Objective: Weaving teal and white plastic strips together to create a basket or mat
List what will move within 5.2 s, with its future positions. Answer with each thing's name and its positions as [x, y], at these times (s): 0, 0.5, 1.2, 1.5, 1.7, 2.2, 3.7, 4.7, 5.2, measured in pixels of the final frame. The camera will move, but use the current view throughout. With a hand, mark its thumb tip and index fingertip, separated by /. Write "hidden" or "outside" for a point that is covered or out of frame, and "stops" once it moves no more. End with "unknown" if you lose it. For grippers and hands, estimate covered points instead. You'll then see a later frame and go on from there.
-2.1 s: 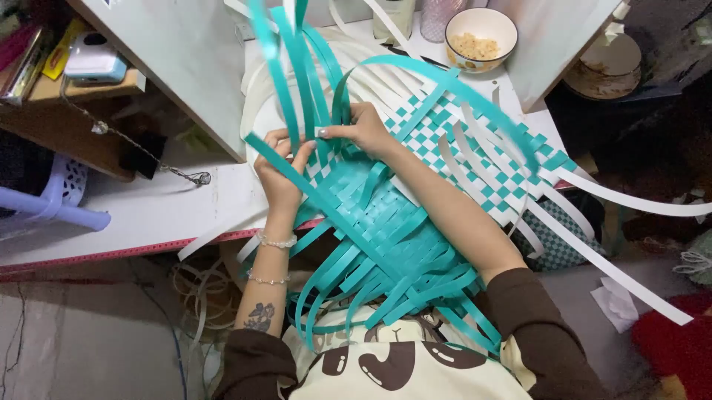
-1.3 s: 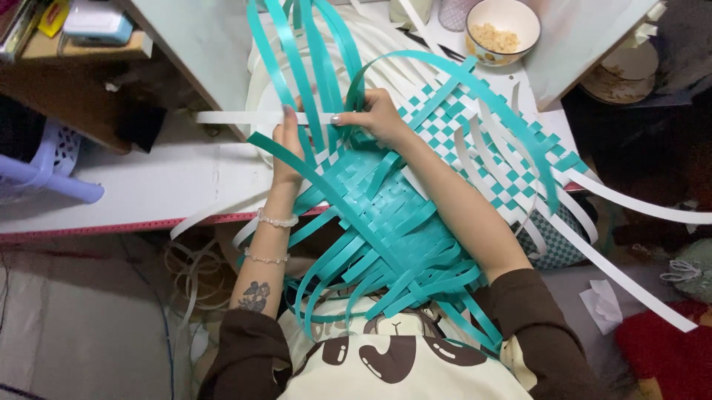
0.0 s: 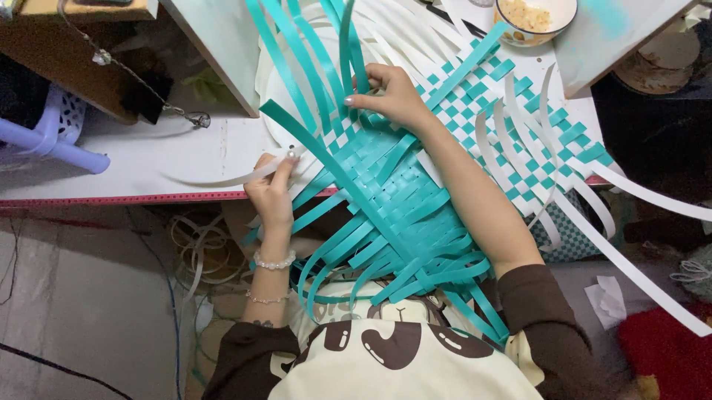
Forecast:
left hand: [293, 157]/[291, 173] [265, 168]/[265, 196] [300, 147]/[300, 151] [298, 147]/[293, 150] [305, 149]/[302, 155] [309, 174]/[314, 168] [325, 115]/[334, 115] [343, 121]/[343, 131] [363, 101]/[352, 112]
right hand: [345, 100]/[351, 91] [346, 103]/[344, 90] [348, 95]/[343, 78] [355, 88]/[345, 74] [354, 82]/[349, 78] [364, 86]/[355, 81] [347, 104]/[341, 88] [356, 89]/[362, 86] [358, 81]/[361, 74]

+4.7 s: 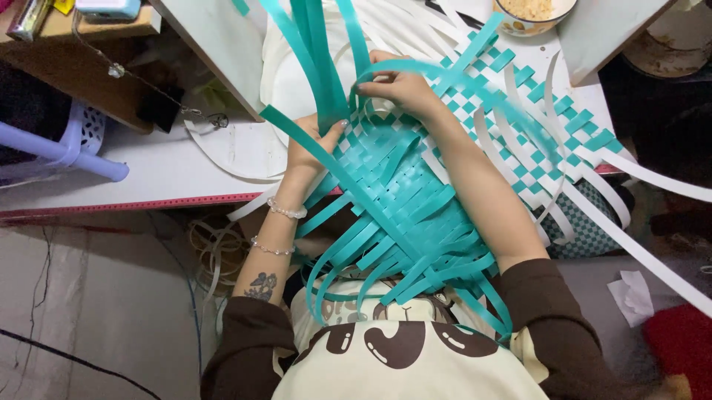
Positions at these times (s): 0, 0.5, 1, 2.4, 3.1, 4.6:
left hand: [344, 120]/[345, 130] [364, 100]/[353, 111] [372, 97]/[357, 109] [364, 90]/[358, 87] [363, 87]/[348, 105] [356, 91]/[353, 92]
right hand: [356, 88]/[361, 85] [356, 80]/[360, 73] [359, 86]/[382, 86] [384, 57]/[369, 54] [368, 74]/[372, 82] [359, 73]/[368, 79]

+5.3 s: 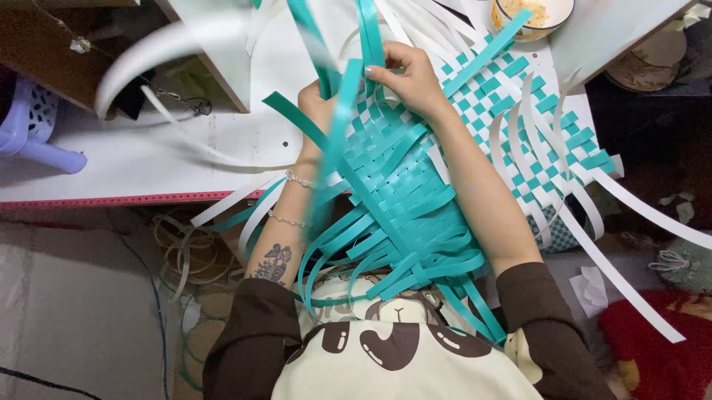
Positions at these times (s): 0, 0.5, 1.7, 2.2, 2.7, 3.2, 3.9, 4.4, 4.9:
left hand: [357, 77]/[340, 101] [360, 77]/[349, 63] [341, 73]/[351, 64] [337, 77]/[329, 89] [349, 61]/[344, 59] [341, 74]/[337, 76] [347, 76]/[333, 58] [320, 77]/[317, 66] [309, 79]/[313, 86]
right hand: [364, 67]/[372, 75] [366, 73]/[361, 69] [355, 59]/[363, 61] [358, 68]/[364, 70] [358, 63]/[368, 50] [357, 68]/[360, 57] [353, 74]/[355, 67] [352, 70]/[357, 71] [351, 60]/[365, 64]

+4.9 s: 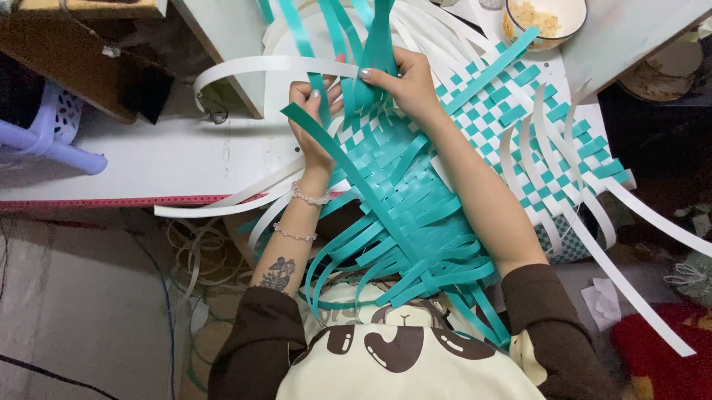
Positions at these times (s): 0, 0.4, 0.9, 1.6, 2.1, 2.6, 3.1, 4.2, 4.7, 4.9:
left hand: [320, 90]/[324, 96] [350, 93]/[363, 94] [342, 83]/[343, 49] [322, 77]/[319, 57] [319, 79]/[307, 75] [334, 94]/[330, 91] [301, 134]/[303, 119] [307, 129]/[328, 118] [313, 141]/[318, 140] [314, 144]/[327, 121]
right hand: [361, 71]/[376, 75] [364, 70]/[367, 63] [361, 83]/[368, 75] [360, 76]/[363, 69] [357, 83]/[362, 66] [356, 85]/[366, 66] [355, 80]/[370, 59] [361, 89]/[363, 51] [364, 88]/[370, 78] [365, 89]/[369, 79]

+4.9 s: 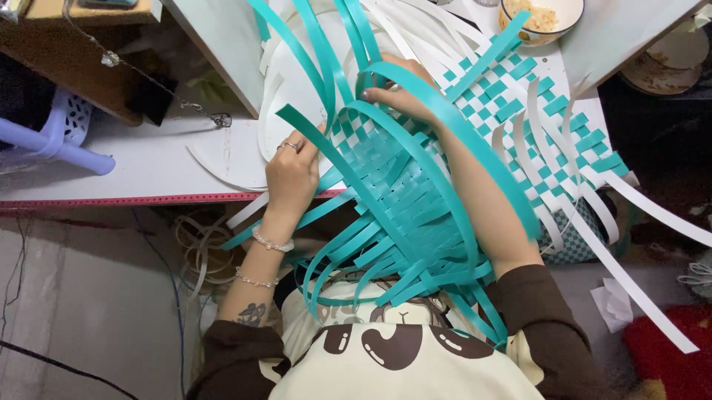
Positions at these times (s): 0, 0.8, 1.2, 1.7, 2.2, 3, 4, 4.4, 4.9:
left hand: [312, 147]/[324, 124] [304, 150]/[317, 129] [324, 122]/[329, 110] [326, 114]/[323, 124] [328, 122]/[322, 98] [363, 94]/[356, 81] [367, 85]/[355, 86] [369, 79]/[349, 84] [370, 78]/[348, 94]
right hand: [362, 91]/[366, 82] [359, 91]/[365, 84] [353, 94]/[367, 79] [357, 92]/[357, 74] [354, 89]/[363, 79] [350, 96]/[362, 84] [367, 99]/[375, 94] [369, 87]/[360, 81] [378, 64]/[375, 57]

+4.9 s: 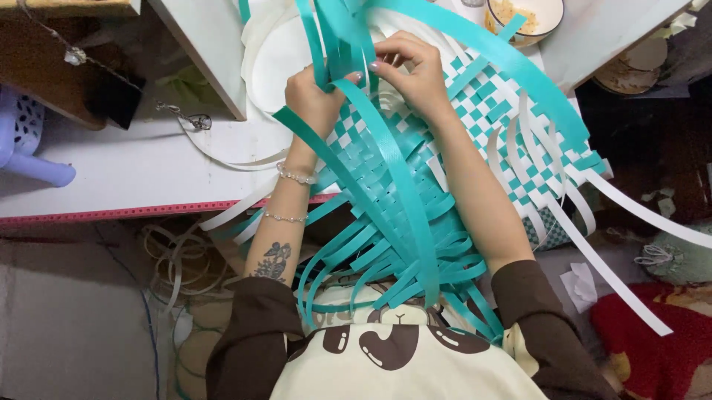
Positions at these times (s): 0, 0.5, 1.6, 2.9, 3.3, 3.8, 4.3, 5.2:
left hand: [360, 75]/[337, 92] [341, 75]/[320, 96] [341, 76]/[322, 96] [349, 73]/[322, 97] [350, 72]/[332, 86] [354, 75]/[335, 69] [358, 83]/[350, 75] [340, 72]/[326, 77]
right hand: [372, 61]/[369, 54] [408, 51]/[413, 51] [419, 25]/[416, 12] [391, 38]/[384, 40] [371, 69]/[371, 72] [364, 61]/[361, 65] [364, 59]/[368, 66] [357, 73]/[372, 74]

